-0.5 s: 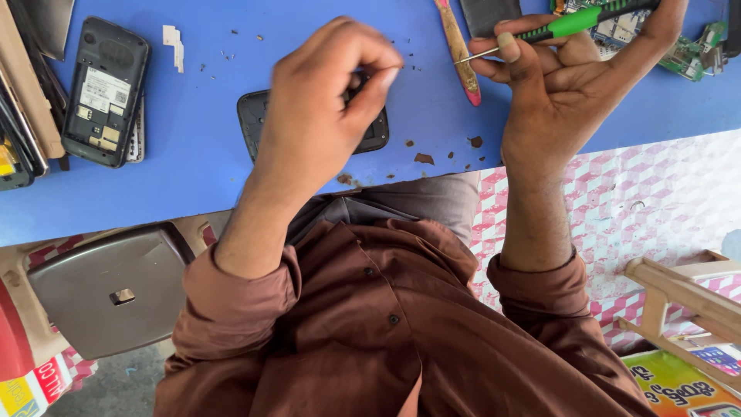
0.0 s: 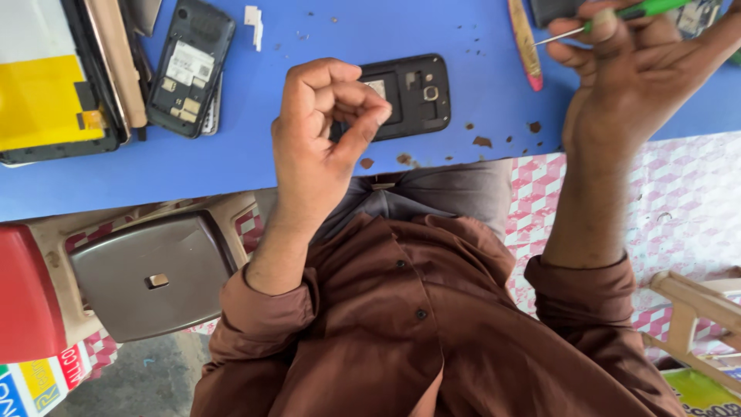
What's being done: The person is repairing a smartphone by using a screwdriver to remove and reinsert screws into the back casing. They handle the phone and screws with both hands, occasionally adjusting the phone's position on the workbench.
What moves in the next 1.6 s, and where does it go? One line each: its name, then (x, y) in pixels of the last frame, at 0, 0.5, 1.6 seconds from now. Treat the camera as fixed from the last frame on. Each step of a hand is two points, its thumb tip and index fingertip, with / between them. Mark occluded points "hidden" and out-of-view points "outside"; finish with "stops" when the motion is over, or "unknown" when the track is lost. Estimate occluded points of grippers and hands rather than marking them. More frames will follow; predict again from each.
green and black screwdriver: (651, 7) (569, 157) (527, 203)
tiny metal screw: hidden (403, 170) (413, 192)
left hand: (380, 106)/(350, 74) (375, 155)/(349, 124) (383, 172)/(341, 170)
right hand: (602, 9)/outside (512, 156)/(694, 131) (468, 192)/(461, 188)

